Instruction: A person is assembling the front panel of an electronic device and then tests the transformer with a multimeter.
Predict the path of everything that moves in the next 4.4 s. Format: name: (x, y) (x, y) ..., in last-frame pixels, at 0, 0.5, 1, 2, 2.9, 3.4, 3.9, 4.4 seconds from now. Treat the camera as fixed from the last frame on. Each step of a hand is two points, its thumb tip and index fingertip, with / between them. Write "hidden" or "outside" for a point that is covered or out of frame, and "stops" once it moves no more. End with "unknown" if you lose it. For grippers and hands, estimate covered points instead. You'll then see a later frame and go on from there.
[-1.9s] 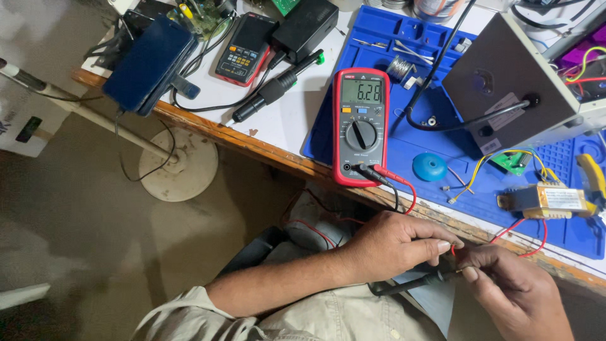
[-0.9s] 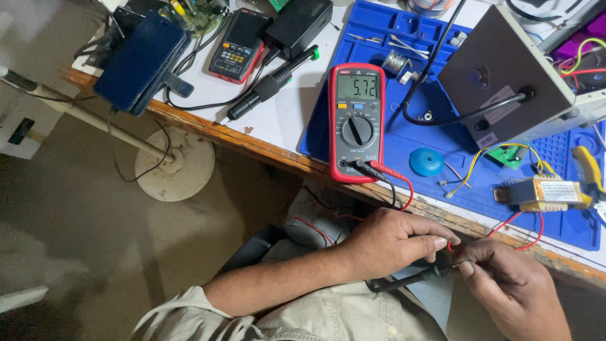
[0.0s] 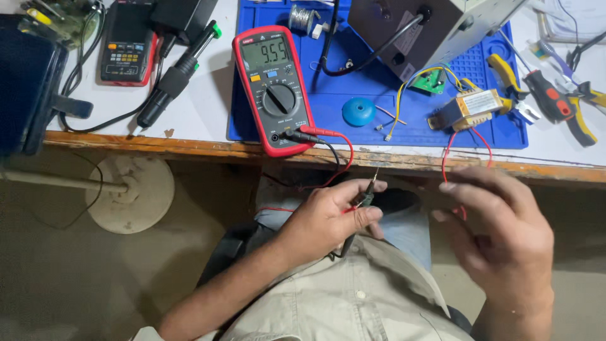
red multimeter probe: (357, 230) (334, 250) (349, 208) (368, 157) (366, 160) (371, 161) (380, 166) (384, 159)
black multimeter probe: (362, 207) (385, 208) (432, 166) (437, 164) (437, 160) (436, 163) (428, 164) (433, 160)
left hand: (382, 221)/(390, 198) (380, 225)/(394, 187) (341, 231)/(346, 211) (394, 162)/(385, 142) (393, 161)/(381, 144) (396, 160)/(386, 145) (403, 163)/(386, 148) (403, 151)/(378, 154)
right hand: (438, 215)/(440, 197) (383, 227)/(377, 212) (429, 182)/(421, 154) (428, 164)/(418, 152) (428, 162)/(418, 151) (429, 164)/(419, 152) (424, 164)/(415, 153) (427, 161)/(419, 146)

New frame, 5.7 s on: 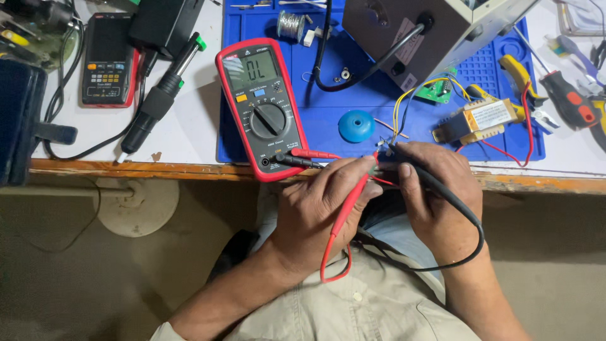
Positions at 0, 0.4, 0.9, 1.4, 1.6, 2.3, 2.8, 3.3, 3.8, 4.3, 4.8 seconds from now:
red multimeter probe: (354, 194) (358, 168) (356, 188) (354, 190) (357, 191) (356, 191) (354, 187) (357, 187) (364, 183) stops
left hand: (378, 194)/(371, 166) (372, 181)/(376, 153) (380, 190)/(379, 162) (381, 194)/(379, 164) (384, 195)/(382, 166) (386, 192)/(384, 166) (386, 184)/(382, 164) (386, 185)/(382, 164) (389, 182)/(383, 160) stops
right hand: (407, 171)/(401, 155) (419, 177)/(414, 158) (414, 180)/(408, 165) (413, 180)/(407, 166) (411, 180)/(405, 165) (409, 178)/(403, 165) (418, 182)/(410, 167) (415, 178)/(405, 168) (422, 171)/(416, 156) stops

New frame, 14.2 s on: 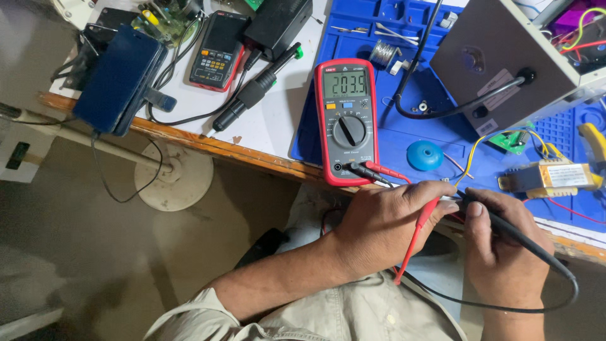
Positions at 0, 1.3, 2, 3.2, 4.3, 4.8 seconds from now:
red multimeter probe: (427, 211) (427, 214) (419, 209) (415, 212) (418, 219) (418, 220)
black multimeter probe: (493, 219) (494, 219) (488, 215) (496, 225) (499, 232) (498, 232)
right hand: (480, 211)/(475, 200) (480, 212)/(475, 201) (479, 214)/(474, 201) (484, 223)/(478, 207) (486, 227)/(482, 214) (486, 226)/(481, 215)

